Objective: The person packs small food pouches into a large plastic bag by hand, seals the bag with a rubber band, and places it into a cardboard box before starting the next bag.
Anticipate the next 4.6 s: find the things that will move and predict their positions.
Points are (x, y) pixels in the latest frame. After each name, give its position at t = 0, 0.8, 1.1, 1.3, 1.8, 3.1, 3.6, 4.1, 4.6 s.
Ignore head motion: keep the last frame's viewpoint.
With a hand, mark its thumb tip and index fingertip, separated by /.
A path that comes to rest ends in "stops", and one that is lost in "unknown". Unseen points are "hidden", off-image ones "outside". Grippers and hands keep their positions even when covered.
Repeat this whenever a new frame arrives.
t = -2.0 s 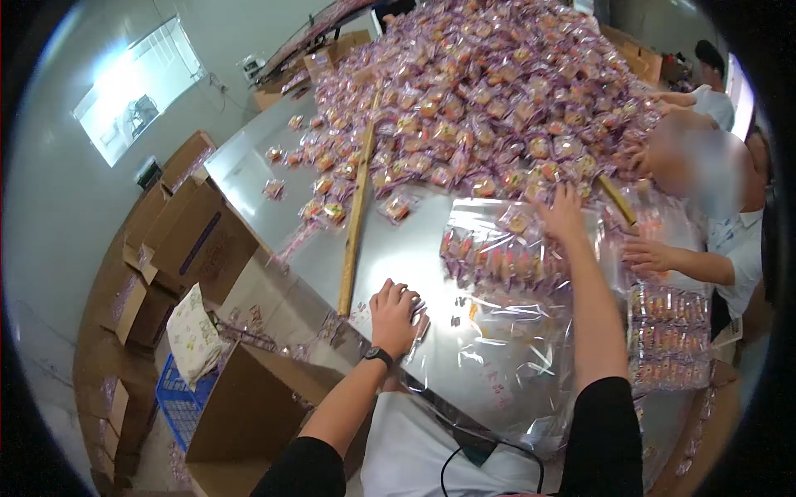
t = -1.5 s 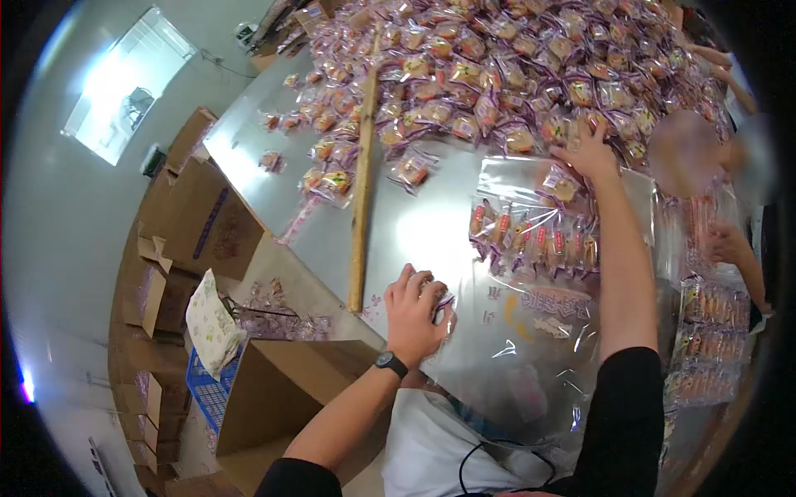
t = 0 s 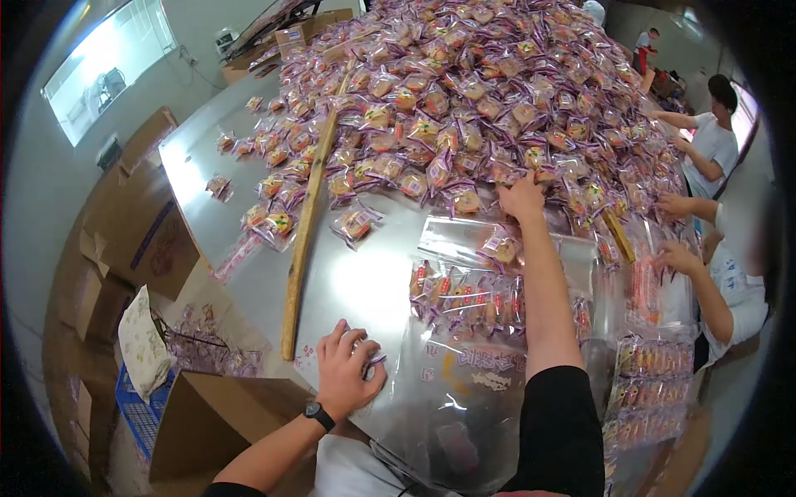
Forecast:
purple-edged pastry pouch: (371, 364) (377, 350) (375, 344) (368, 342) (352, 353) stops
handful of pastry pouches: (522, 174) (588, 153) (634, 259) (630, 394) outside outside (460, 491) (447, 471) (464, 437)
purple-edged pastry pouch: hidden hidden hidden hidden hidden outside outside (354, 489) (397, 490)
left hand: (376, 363)/(375, 349) (375, 366)/(372, 351) (375, 366)/(371, 348) (379, 369)/(363, 337) (372, 408)/(364, 399) outside/(375, 490) outside/(360, 490) (353, 492)/(353, 483) (399, 491)/(405, 485)
right hand: (496, 187)/(518, 184) (573, 148)/(558, 152) (626, 259)/(605, 249) (609, 403)/(607, 386) outside outside outside/(468, 496) (453, 490)/(459, 469) (472, 451)/(478, 426)

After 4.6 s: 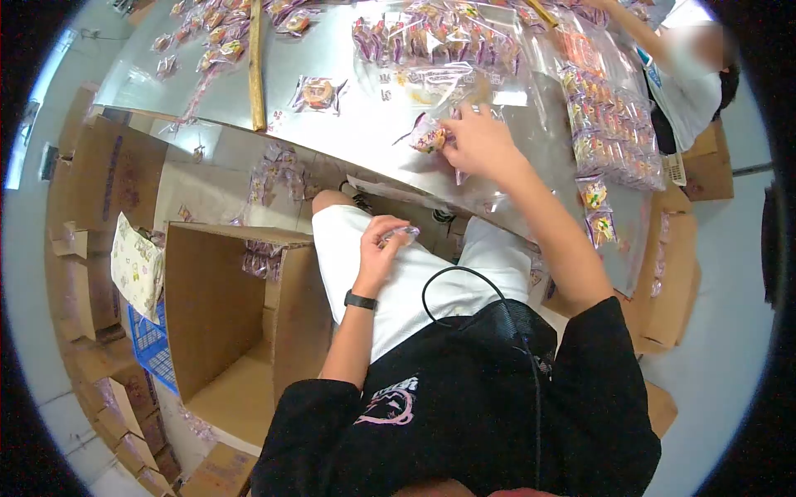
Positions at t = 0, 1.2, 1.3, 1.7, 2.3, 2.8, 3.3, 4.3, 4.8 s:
large clear plastic bag: (442, 84) (442, 84) (442, 84) (442, 84) (442, 84) (442, 84) (449, 118) (444, 108) (445, 91)
handful of pastry pouches: (438, 134) (437, 135) (434, 124) (430, 146) (413, 118) (412, 63) (394, 69) (382, 80) (373, 69)
purple-edged pastry pouch: (398, 234) (339, 198) (339, 197) (347, 192) (350, 191) (360, 193) hidden hidden hidden
left hand: (401, 234)/(405, 226) (345, 200)/(338, 190) (346, 199)/(338, 190) (352, 196)/(345, 185) (355, 193)/(346, 184) (363, 194)/(355, 186) (394, 234)/(391, 227) (435, 220)/(427, 212) (493, 216)/(485, 203)
right hand: (451, 145)/(447, 122) (432, 150)/(417, 106) (428, 133)/(416, 86) (423, 161)/(420, 136) (415, 122)/(424, 87) (387, 81)/(428, 63) (376, 88)/(391, 57) (370, 82)/(376, 54) (370, 87)/(371, 58)

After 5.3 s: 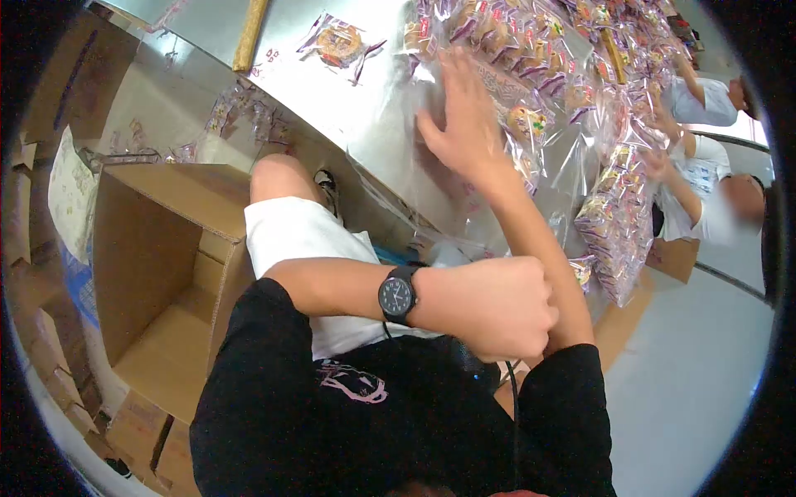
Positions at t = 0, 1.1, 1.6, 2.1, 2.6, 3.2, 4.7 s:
large clear plastic bag: (498, 112) (481, 118) (482, 116) (482, 137) (476, 126) (481, 107) (489, 112)
purple-edged pastry pouch: (525, 168) (515, 167) (505, 133) (488, 125) (472, 118) (475, 80) (462, 57)
left hand: (513, 341)/(508, 327) (522, 271)/(528, 262) (533, 274)/(530, 280) (515, 348)/(521, 340) (474, 360)/(473, 354) (470, 331)/(472, 322) (463, 326)/(460, 318)
right hand: (426, 108)/(446, 55) (484, 152)/(522, 129) (486, 117)/(533, 99) (454, 148)/(501, 106) (453, 138)/(484, 109) (506, 86)/(484, 80) (463, 98)/(501, 63)

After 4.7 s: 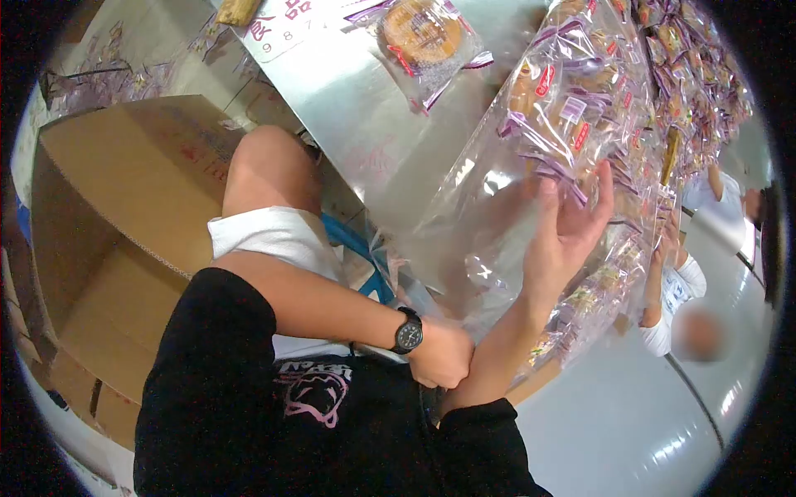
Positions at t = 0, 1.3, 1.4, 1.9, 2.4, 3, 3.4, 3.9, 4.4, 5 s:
purple-edged pastry pouch: hidden (558, 316) (547, 323) (592, 228) (595, 184) (609, 205) hidden hidden hidden hidden
left hand: (431, 375)/(430, 366) (539, 342)/(573, 287) (528, 340)/(566, 296) (529, 343)/(561, 311) (518, 333)/(518, 325) (474, 396)/(481, 394) (367, 338)/(373, 323) (351, 288)/(335, 234) (362, 236)/(330, 179) (367, 188)/(350, 151)
right hand: (546, 185)/(605, 167) (528, 308)/(578, 298) (528, 300)/(570, 282) (572, 217)/(605, 219) (556, 188)/(601, 194) (514, 251)/(575, 238) (451, 364)/(449, 363) outside unknown

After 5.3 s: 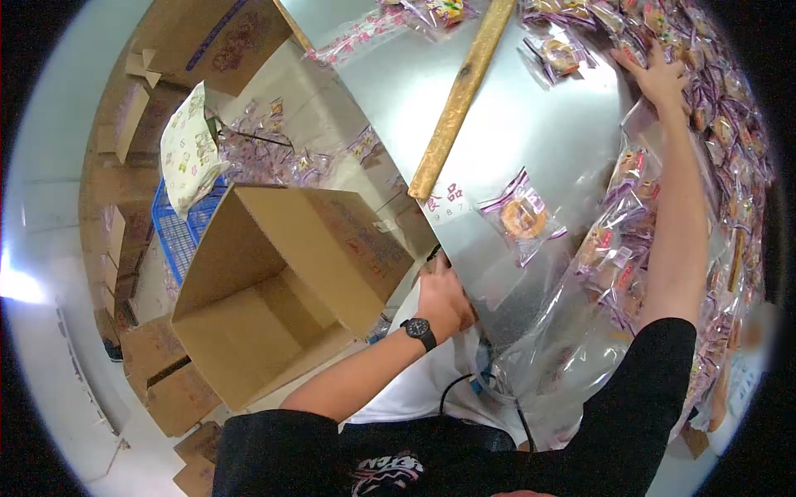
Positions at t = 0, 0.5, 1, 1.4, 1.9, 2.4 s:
handful of pastry pouches: (649, 50) (679, 62) (625, 415) (546, 451) (525, 472) (528, 470)
left hand: (470, 300)/(468, 265) (474, 295)/(461, 271) (476, 315)/(465, 290) (453, 432)/(454, 431) (501, 440)/(524, 414) (501, 454)/(518, 431)
right hand: (616, 53)/(653, 36) (660, 76)/(666, 51) (658, 445)/(663, 398) (580, 477)/(576, 444) (576, 480)/(560, 455) (580, 478)/(565, 464)

